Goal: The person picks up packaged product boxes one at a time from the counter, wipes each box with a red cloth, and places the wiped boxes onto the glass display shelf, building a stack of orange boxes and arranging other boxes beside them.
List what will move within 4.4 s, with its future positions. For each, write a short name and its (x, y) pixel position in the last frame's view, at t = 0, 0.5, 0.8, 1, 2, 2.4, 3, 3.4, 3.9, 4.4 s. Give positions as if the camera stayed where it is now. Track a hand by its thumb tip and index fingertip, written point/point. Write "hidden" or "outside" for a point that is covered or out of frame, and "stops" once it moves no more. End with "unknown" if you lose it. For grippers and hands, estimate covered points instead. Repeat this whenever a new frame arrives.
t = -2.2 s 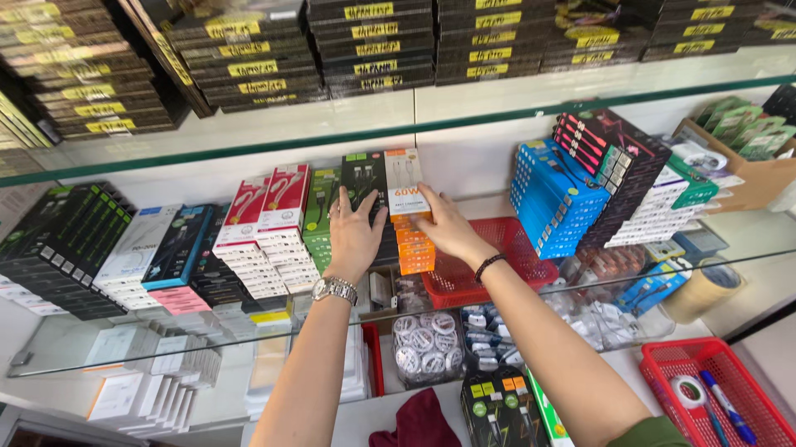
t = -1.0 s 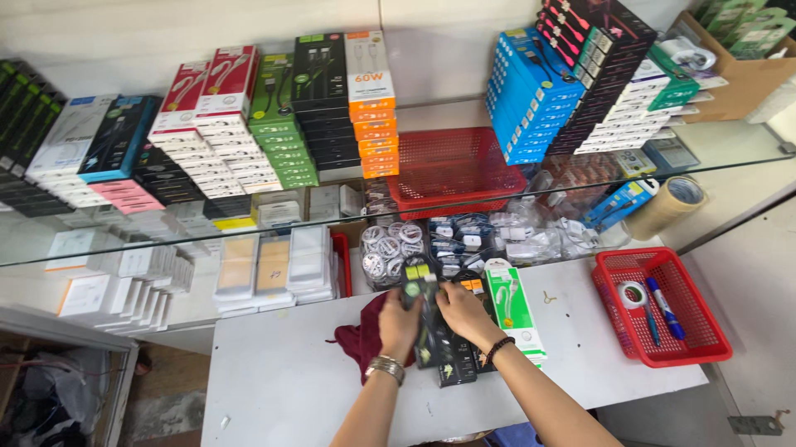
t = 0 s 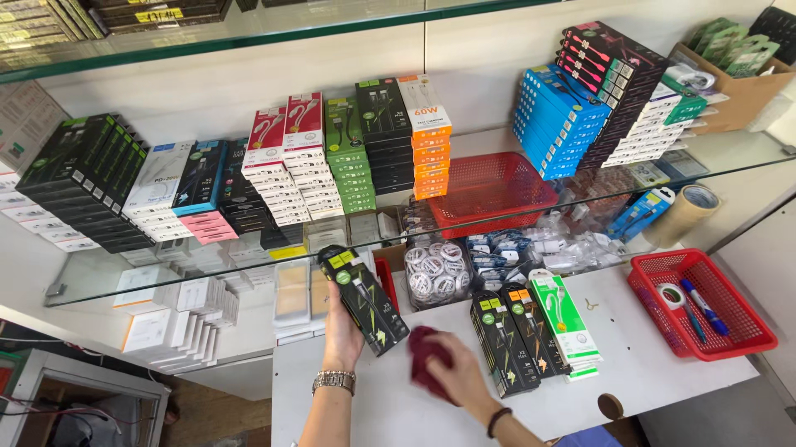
dark red cloth: (429, 360) (457, 288) (443, 299) (439, 317) (445, 373) (459, 357) (459, 357) (459, 357) (459, 357) (404, 302)
black cable box with green label: (363, 299) (422, 305) (409, 300) (403, 304) (384, 310) (484, 208) (437, 170) (460, 163) stops
black cable box with green label: (502, 344) (502, 344) (502, 344) (502, 344) (502, 344) (502, 344) (502, 344) (479, 367) (399, 331) (404, 344)
left hand: (331, 282)/(360, 272) (423, 312)/(412, 282) (391, 276)/(372, 263) (385, 274)/(371, 260) (368, 289)/(367, 294) (424, 238)/(412, 226) (429, 241)/(421, 224) (465, 327)/(442, 334) (380, 310)/(377, 304) (370, 301)/(393, 291)
right hand: (427, 356)/(425, 335) (432, 266)/(433, 247) (427, 279)/(418, 274) (414, 299)/(409, 283) (419, 343)/(420, 320) (469, 243)/(474, 219) (436, 227)/(431, 197) (477, 232)/(472, 223) (445, 338)/(445, 324) (403, 304)/(412, 280)

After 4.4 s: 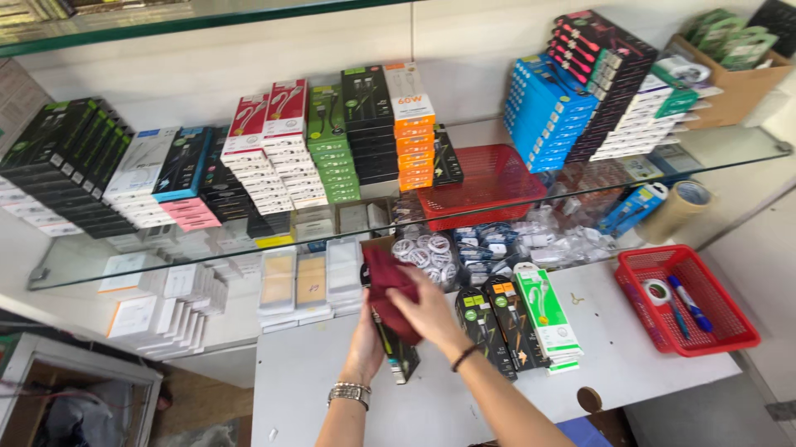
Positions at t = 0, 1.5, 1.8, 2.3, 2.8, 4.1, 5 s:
dark red cloth: (392, 293) (427, 285) (432, 312) (422, 316) (423, 352) stops
black cable box with green label: (392, 335) (430, 324) (394, 285) (366, 286) (442, 247) (444, 147) (444, 147)
black cable box with green label: (484, 333) (484, 333) (484, 333) (484, 333) (484, 333) (468, 366) (476, 355)
left hand: (361, 292)/(385, 283) (404, 262)/(412, 258) (360, 250)/(383, 235) (354, 267)/(349, 273) (398, 247)/(398, 239) (469, 331)/(440, 329) (472, 340)/(446, 331)
right hand: (394, 296)/(404, 272) (416, 274)/(416, 264) (425, 305)/(431, 281) (416, 328)/(425, 299) (448, 281)/(448, 260) (475, 233)/(466, 230) (484, 281)/(478, 277)

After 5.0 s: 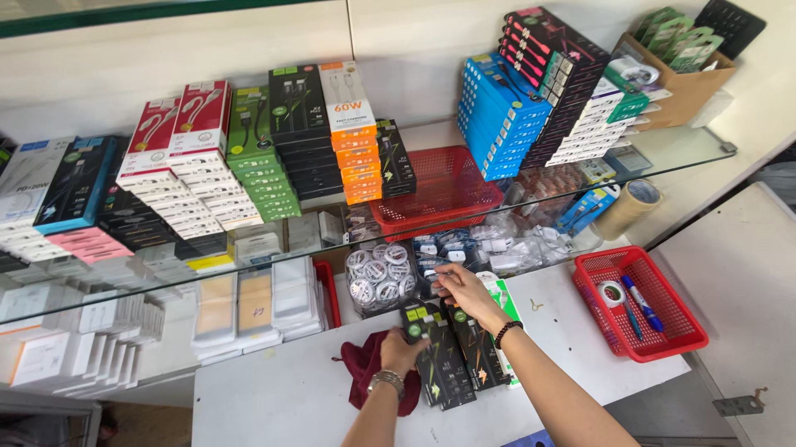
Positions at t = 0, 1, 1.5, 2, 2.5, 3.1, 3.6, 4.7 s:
dark red cloth: (371, 370) (373, 354) (396, 259) (376, 280) (385, 290) (330, 306) (371, 378) (371, 378)
black cable box with green label: (437, 355) (317, 307) (354, 317) (334, 300) (303, 294) (274, 297) (338, 310) (365, 154)
left hand: (433, 338)/(408, 330) (300, 280)/(329, 270) (371, 294)/(360, 272) (322, 249)/(315, 247) (291, 251)/(289, 249) (264, 278)/(293, 262) (330, 276)/(322, 271) (359, 227)/(333, 210)
right hand: (444, 279)/(438, 274) (377, 356)/(376, 326) (381, 245)/(379, 233) (381, 255)/(365, 255) (369, 288)/(373, 267) (335, 331)/(331, 300) (377, 327)/(371, 296) (367, 195)/(374, 161)

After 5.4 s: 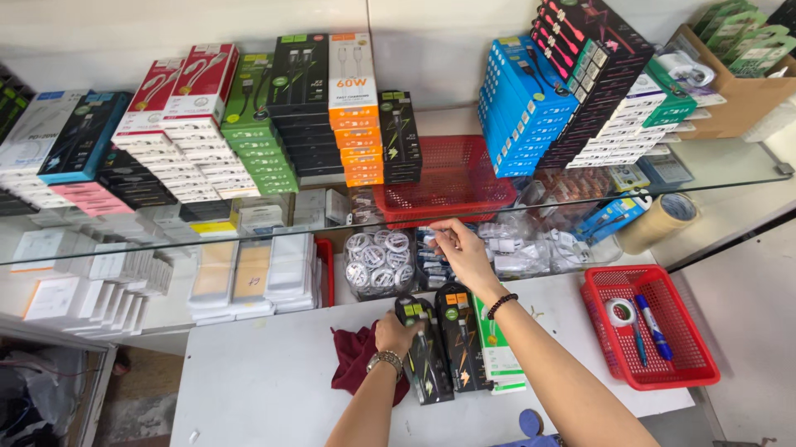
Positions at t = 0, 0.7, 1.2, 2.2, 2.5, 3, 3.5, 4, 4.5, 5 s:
dark red cloth: (361, 360) (353, 292) (390, 276) (401, 279) (376, 299) (388, 365) (368, 359) stops
black cable box with green label: (424, 350) (309, 323) (322, 301) (356, 304) (322, 296) (325, 294) (429, 149) (392, 121) stops
black cable box with green label: hidden (428, 350) (428, 350) (428, 350) (428, 350) (428, 350) (428, 350) (428, 350) (428, 350) (407, 337)
left hand: (426, 323)/(398, 316) (305, 280)/(333, 276) (349, 264)/(339, 248) (365, 244)/(342, 229) (326, 236)/(320, 236) (315, 247)/(308, 249) (387, 192)/(376, 171) (393, 209)/(379, 161) (415, 298)/(400, 304) (404, 305)/(392, 296)
right hand: (441, 237)/(436, 231) (362, 287)/(375, 263) (396, 270)/(402, 251) (406, 237)/(378, 240) (367, 278)/(370, 259) (378, 335)/(380, 301) (433, 179)/(446, 153) (399, 167)/(406, 139) (431, 205)/(423, 204) (429, 263)/(427, 256)

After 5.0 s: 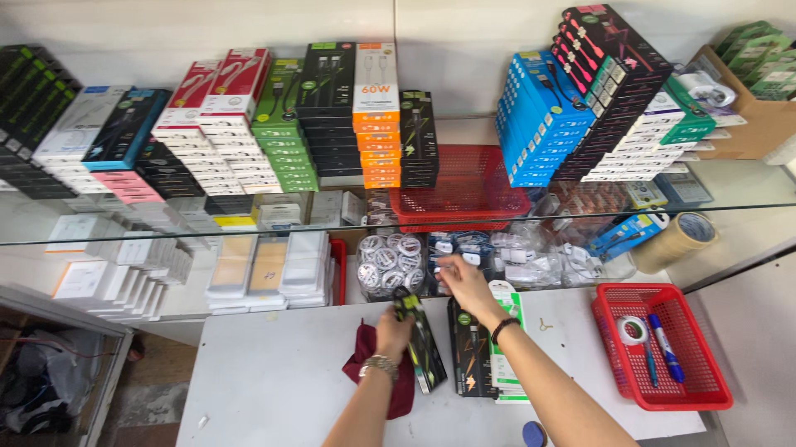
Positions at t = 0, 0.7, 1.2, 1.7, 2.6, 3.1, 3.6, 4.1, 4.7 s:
dark red cloth: (373, 368) (347, 276) (411, 263) (401, 263) (390, 306) (387, 309) (413, 232) (401, 347) (401, 347)
black cable box with green label: (420, 341) (316, 329) (348, 325) (346, 354) (338, 288) (351, 262) (382, 303) (377, 253) (424, 125)
left hand: (415, 312)/(404, 302) (332, 269)/(357, 262) (373, 263)/(363, 241) (391, 286)/(380, 256) (330, 225)/(352, 215) (348, 237)/(369, 233) (382, 257)/(388, 249) (374, 243)/(365, 228) (401, 189)/(392, 165)
right hand: (443, 272)/(441, 264) (364, 273)/(375, 248) (423, 248)/(428, 230) (397, 246)/(402, 227) (389, 283)/(392, 264) (384, 302)/(400, 263) (397, 222)/(413, 210) (405, 277)/(405, 267) (425, 151)/(442, 127)

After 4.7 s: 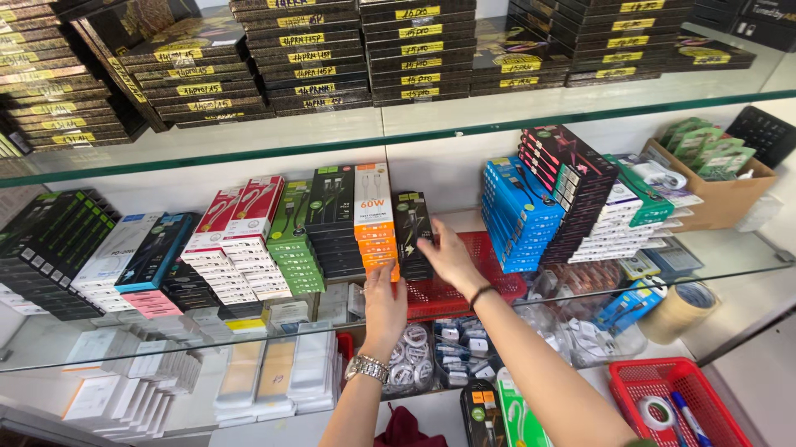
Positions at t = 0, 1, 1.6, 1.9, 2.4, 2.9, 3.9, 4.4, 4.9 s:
dark red cloth: (407, 431) (407, 431) outside (398, 390) (444, 394) (412, 357) (413, 382) (436, 405) outside
black cable box with orange label: (484, 416) outside (366, 411) (360, 410) (381, 396) (381, 419) (401, 408) (379, 364) (392, 362)
left hand: (401, 279)/(391, 258) (490, 422)/(455, 410) (350, 373)/(364, 366) (342, 363)/(371, 358) (375, 344)/(386, 332) (407, 379)/(403, 339) (387, 338)/(376, 327) (380, 349)/(379, 340) (391, 358)/(390, 338)
right hand: (421, 241)/(434, 218) (504, 317)/(497, 309) outside/(402, 426) (398, 385)/(412, 352) (444, 372)/(451, 348) (414, 343)/(429, 314) (420, 353)/(409, 344) (432, 375)/(436, 360) (434, 390)/(430, 386)

